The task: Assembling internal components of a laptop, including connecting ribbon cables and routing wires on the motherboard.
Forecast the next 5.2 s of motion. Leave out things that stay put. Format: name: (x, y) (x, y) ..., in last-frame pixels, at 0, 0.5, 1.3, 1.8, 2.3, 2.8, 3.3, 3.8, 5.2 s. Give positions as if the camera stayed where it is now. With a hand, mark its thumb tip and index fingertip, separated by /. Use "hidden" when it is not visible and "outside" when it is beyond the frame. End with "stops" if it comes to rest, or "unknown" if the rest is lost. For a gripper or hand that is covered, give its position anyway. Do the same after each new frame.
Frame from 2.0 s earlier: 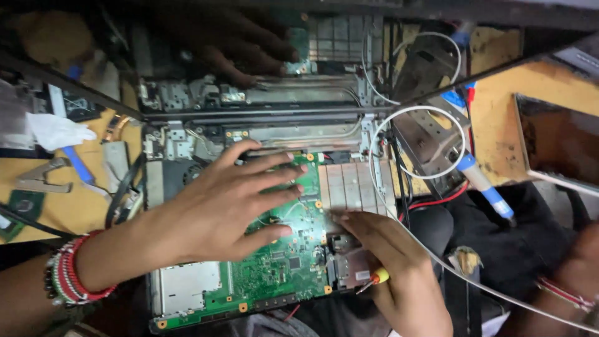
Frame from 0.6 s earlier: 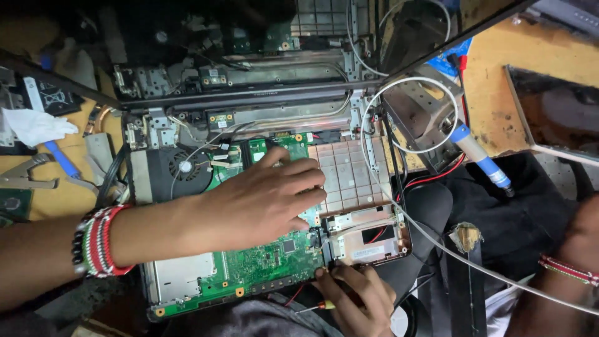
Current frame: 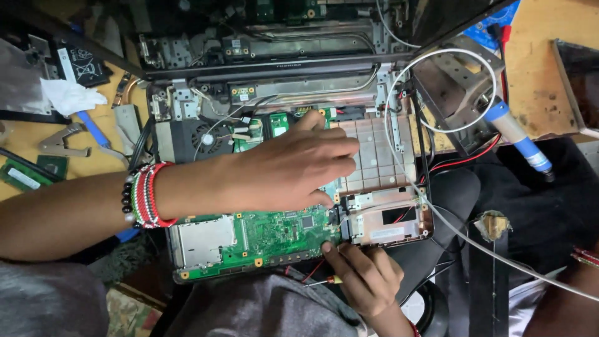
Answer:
small red and yellow screwdriver: (333, 280) (330, 281) (327, 280) (326, 281) (368, 268) (358, 203) (360, 204) (347, 140) (330, 123)
left hand: (325, 210)/(329, 183) (329, 217)/(333, 188) (286, 269)/(291, 247) (298, 265)/(303, 249) (304, 264)/(307, 254) (305, 263)/(306, 253) (303, 267)/(309, 260) (324, 284)/(336, 276) (313, 258)/(329, 289)
right hand: (336, 263)/(328, 244) (332, 258)/(325, 247) (330, 262)/(323, 248) (327, 262)/(322, 250) (364, 255)/(351, 210) (370, 213)/(337, 172) (368, 209)/(335, 174) (348, 139)/(330, 119) (299, 158)/(307, 120)

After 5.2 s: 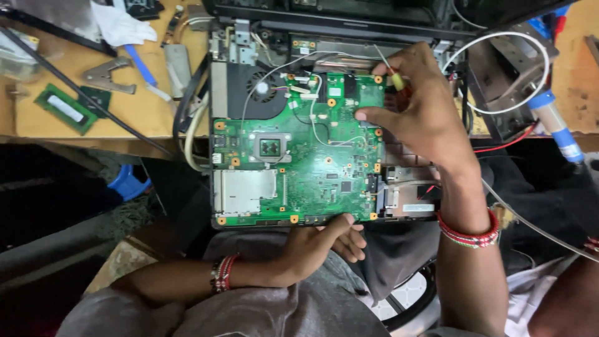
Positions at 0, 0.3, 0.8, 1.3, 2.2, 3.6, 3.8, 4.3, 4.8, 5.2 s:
small red and yellow screwdriver: (396, 81) (397, 83) (395, 93) (402, 111) (432, 105) (390, 90) (373, 72) (351, 54) (355, 75) (351, 81)
thin white antenna wire: (314, 130) (314, 130) (314, 130) (314, 130) (314, 130) (314, 130) (321, 122) (324, 120) (317, 122) (310, 127)
black display cable with connector: (321, 87) (321, 87) (321, 87) (321, 87) (321, 87) (321, 87) (327, 85) (316, 76) (312, 76) (311, 72)
left hand: (351, 217)/(362, 247) (345, 220)/(360, 248) (326, 203)/(347, 232) (328, 207)/(354, 238) (358, 260)/(372, 267) (314, 107)/(322, 62) (305, 81)/(321, 58) (290, 68)/(300, 51) (301, 85)/(298, 51) (301, 98)/(304, 52)
right hand: (356, 115)/(373, 75) (356, 119)/(373, 78) (368, 111)/(375, 82) (380, 115)/(381, 92) (427, 98)/(411, 86) (375, 85)/(371, 78) (357, 70)/(355, 58) (345, 51)/(342, 49) (338, 75)/(335, 65) (321, 95)/(327, 67)

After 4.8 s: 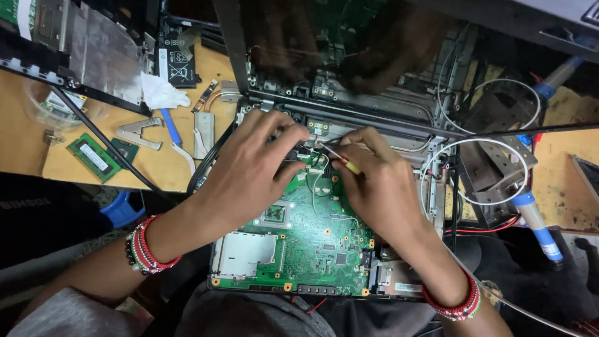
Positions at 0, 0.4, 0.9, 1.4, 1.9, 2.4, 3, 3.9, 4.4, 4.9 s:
small red and yellow screwdriver: (351, 167) (347, 170) (344, 176) (377, 229) (383, 241) (373, 244) (374, 256) (384, 284) (387, 291) (390, 298)
thin white antenna wire: (313, 197) (306, 199) (304, 207) stops
black display cable with connector: (314, 153) (313, 149) (307, 147) (321, 164) stops
left hand: (302, 167)/(303, 141) (300, 178)/(308, 142) (300, 180)/(305, 130) (282, 213)/(292, 195) (261, 191)/(268, 166) (196, 185)/(224, 170) (205, 185)/(231, 177) (231, 195)/(232, 178) (244, 243)/(261, 220) (262, 258)/(271, 244)
right hand: (337, 164)/(335, 155) (319, 178)/(327, 155) (321, 178)/(329, 159) (395, 225)/(362, 193) (389, 239)/(361, 211) (374, 236)/(349, 210) (365, 242)/(350, 225) (377, 262)/(355, 253) unknown

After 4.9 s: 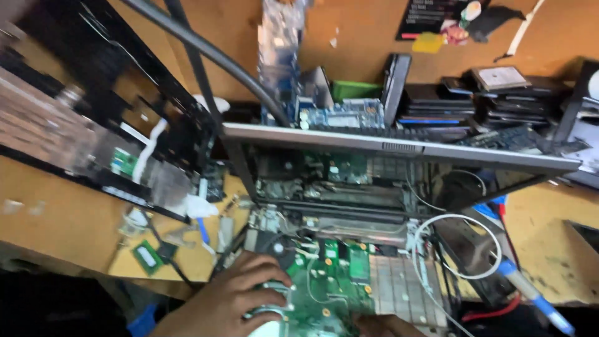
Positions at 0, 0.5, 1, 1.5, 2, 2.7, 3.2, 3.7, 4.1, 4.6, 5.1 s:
thin white antenna wire: (310, 284) (310, 284) (310, 284) (310, 284) (310, 284) (331, 282) stops
black display cable with connector: (330, 247) (330, 247) (330, 247) (330, 247) (330, 247) (318, 239) stops
left hand: (284, 315)/(291, 306) (287, 277)/(285, 260) (280, 297)/(271, 282) (296, 295)/(292, 288) (304, 305)/(303, 298) (304, 249)/(310, 236) (286, 257)/(290, 255) (315, 245)/(304, 244) (303, 235)/(309, 233) (303, 240)/(302, 239) (305, 238)/(300, 240)
right hand: (368, 318)/(358, 318) outside/(363, 331) outside/(393, 329) outside/(392, 322) (378, 329)/(353, 311) (395, 325)/(365, 302) (395, 322)/(369, 299) (395, 326)/(367, 301) (391, 327)/(367, 304) (391, 331)/(366, 308) (389, 330)/(366, 309)

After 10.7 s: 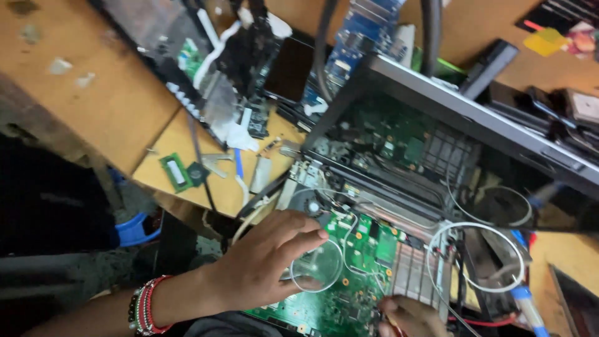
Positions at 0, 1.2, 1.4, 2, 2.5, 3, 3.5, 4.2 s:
small red and yellow screwdriver: hidden (351, 305) (355, 306) (360, 311) (413, 328) (438, 249) (419, 242) (419, 242)
clear plastic cup: (315, 265) (335, 275) (334, 279) (337, 282) (343, 277) (334, 273) (333, 279) (342, 275)
small wireless card with white label: hidden hidden hidden hidden (371, 287) (409, 245) (396, 247) (396, 246)
left hand: (323, 284)/(323, 230) (343, 279)/(361, 266) (338, 287)/(360, 264) (338, 301)/(361, 264) (340, 307)/(353, 243) (331, 305)/(340, 234) (333, 304)/(341, 251) (296, 330)/(286, 249)

